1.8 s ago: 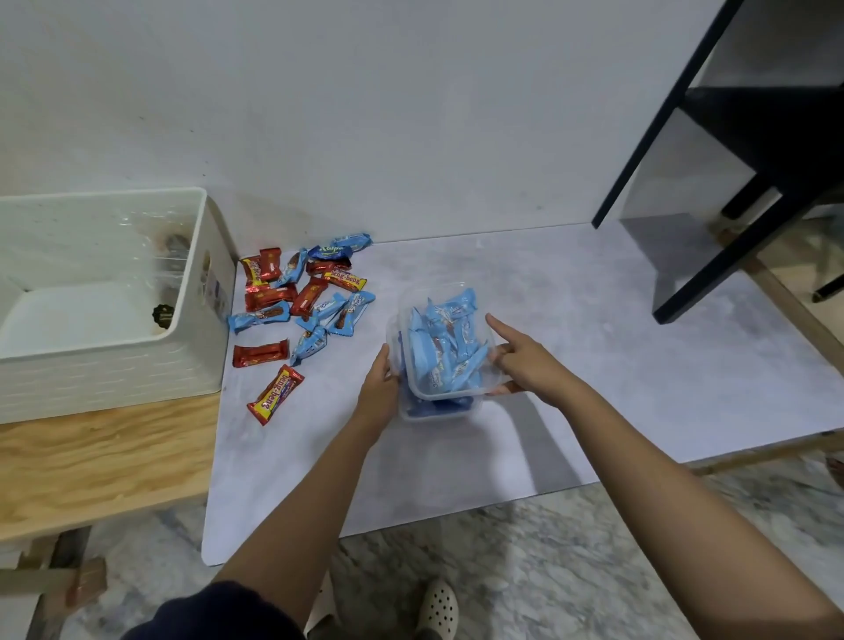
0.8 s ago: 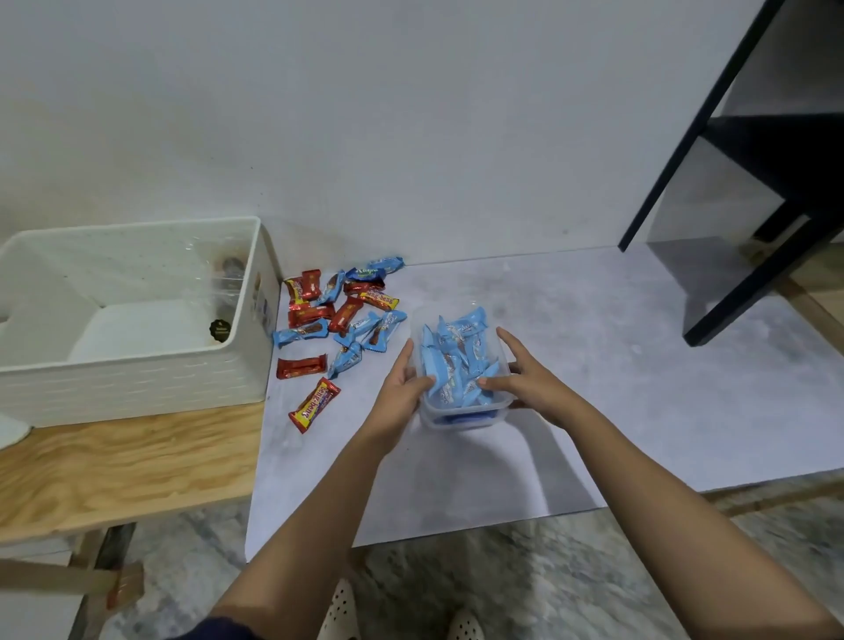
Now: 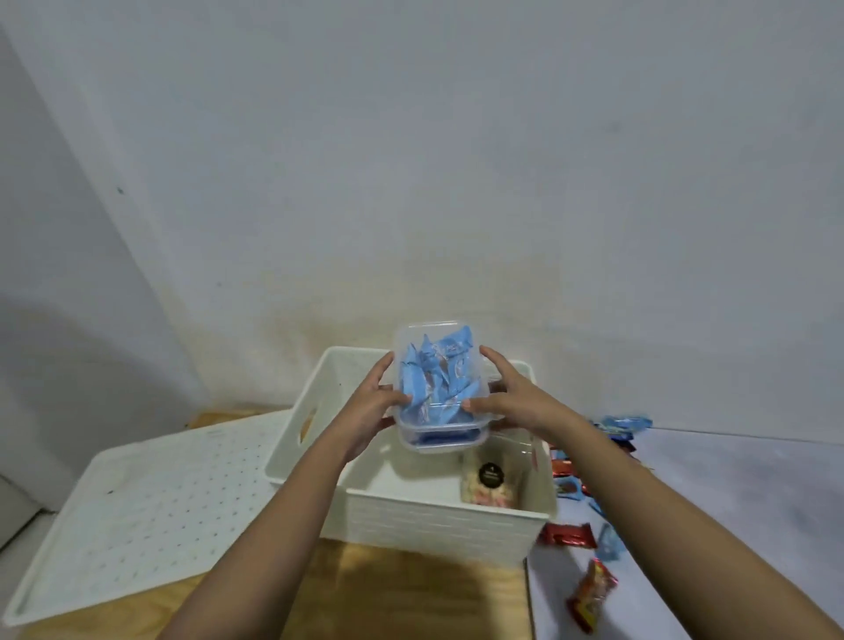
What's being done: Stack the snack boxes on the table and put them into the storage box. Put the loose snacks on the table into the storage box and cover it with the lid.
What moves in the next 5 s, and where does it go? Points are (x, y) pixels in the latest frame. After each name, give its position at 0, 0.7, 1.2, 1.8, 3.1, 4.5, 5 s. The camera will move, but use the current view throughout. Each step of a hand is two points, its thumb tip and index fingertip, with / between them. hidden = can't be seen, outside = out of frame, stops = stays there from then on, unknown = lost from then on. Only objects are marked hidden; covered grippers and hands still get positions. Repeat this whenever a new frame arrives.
clear box of light blue snacks: (439, 376) (411, 428) (402, 427) (359, 423) (347, 421) stops
clear box of dark blue snacks: (444, 438) (417, 491) (409, 488) (362, 482) (342, 464) stops
handful of mostly red and yellow snacks: (574, 537) hidden hidden hidden (557, 514) (552, 464) (558, 470)
handful of mostly blue snacks: (617, 442) (617, 442) (617, 442) (617, 442) (630, 471) (627, 463) (645, 468)
left hand: (409, 401)/(397, 355) (380, 438)/(379, 393) (326, 380)/(322, 369) (320, 385)/(325, 374) (595, 523)/(562, 485) (599, 463)/(560, 423) (602, 464)/(576, 434)
right hand: (461, 408)/(477, 349) (412, 442)/(438, 402) (404, 444)/(428, 399) (357, 439)/(388, 401) (616, 496)/(629, 455) (634, 464)/(634, 442) (654, 469)/(652, 437)

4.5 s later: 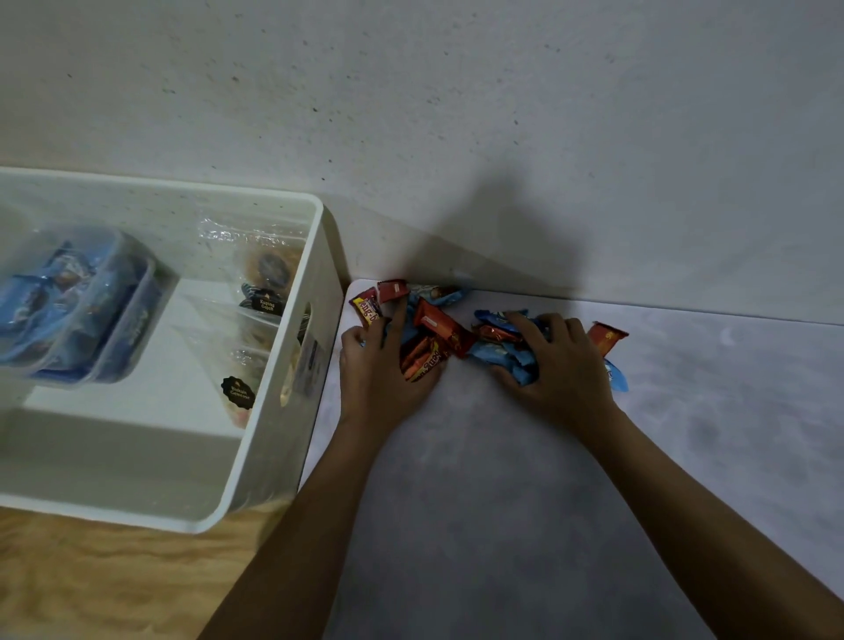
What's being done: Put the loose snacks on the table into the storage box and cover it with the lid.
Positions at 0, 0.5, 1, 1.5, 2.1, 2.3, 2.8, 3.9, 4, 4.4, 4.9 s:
handful of mostly red and yellow snacks: (406, 343) (411, 351) (436, 325) (125, 257) (152, 387) stops
handful of mostly blue snacks: (508, 343) (527, 352) (580, 343) (269, 275) (187, 433) stops
small bunch of red and blue snacks: (411, 293) (411, 293) (411, 293) (411, 293) (411, 293) (411, 293) (411, 293) (418, 309) (418, 309) (403, 312) (409, 307)
few red and light blue snacks: (608, 354) (608, 354) (608, 354) (608, 354) (608, 354) (608, 354) (603, 411) (510, 329) (500, 329) (467, 329) (463, 327)
left hand: (443, 359)/(398, 297) (442, 364)/(415, 317) (471, 350)/(422, 279) outside (7, 295)/(6, 245) (143, 249)/(145, 184) (475, 402)/(438, 346) (436, 317)/(424, 293) (432, 318)/(421, 295) (407, 314)/(401, 301) (419, 311)/(410, 288)
right hand: (493, 362)/(513, 322) (515, 374)/(535, 320) (551, 383)/(584, 321) (88, 352)/(143, 247) (69, 364)/(144, 262) (336, 350)/(388, 279) (564, 435)/(616, 368) (472, 342)/(501, 301) (469, 339)/(492, 300) (446, 333)/(459, 309) (463, 333)/(467, 305)

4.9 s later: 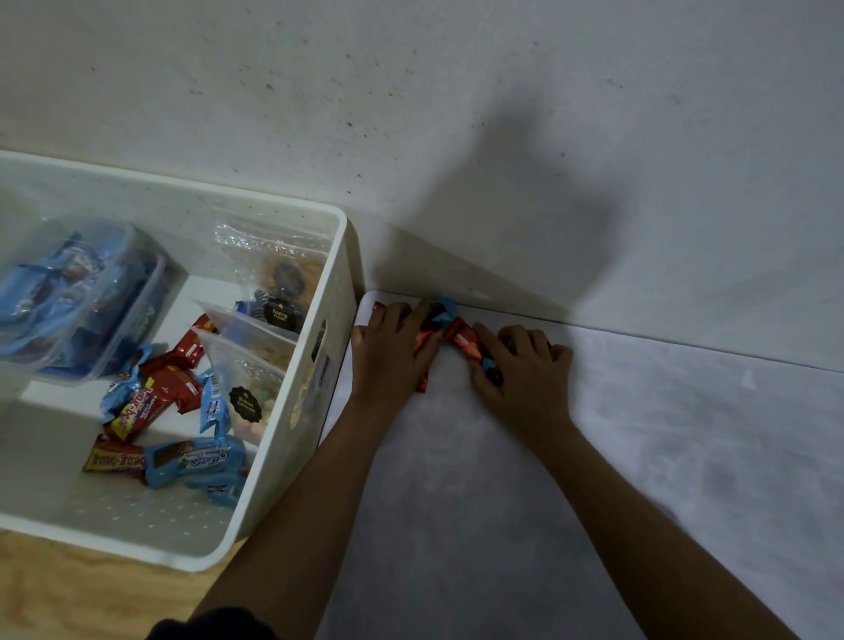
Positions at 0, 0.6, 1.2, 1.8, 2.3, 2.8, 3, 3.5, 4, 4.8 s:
small bunch of red and blue snacks: (422, 323) (422, 327) (466, 318) (135, 219) (152, 348) (149, 325) (149, 325) (149, 325) (149, 325) hidden
few red and light blue snacks: (477, 351) (487, 351) (557, 359) (95, 278) (45, 404) hidden hidden hidden hidden hidden
left hand: (434, 331)/(425, 306) (430, 325)/(416, 309) (487, 317)/(469, 286) outside outside/(54, 335) outside outside outside outside outside
right hand: (477, 358)/(483, 327) (487, 362)/(495, 348) (549, 375)/(564, 359) (116, 302)/(179, 261) (34, 361)/(105, 328) outside outside outside outside outside

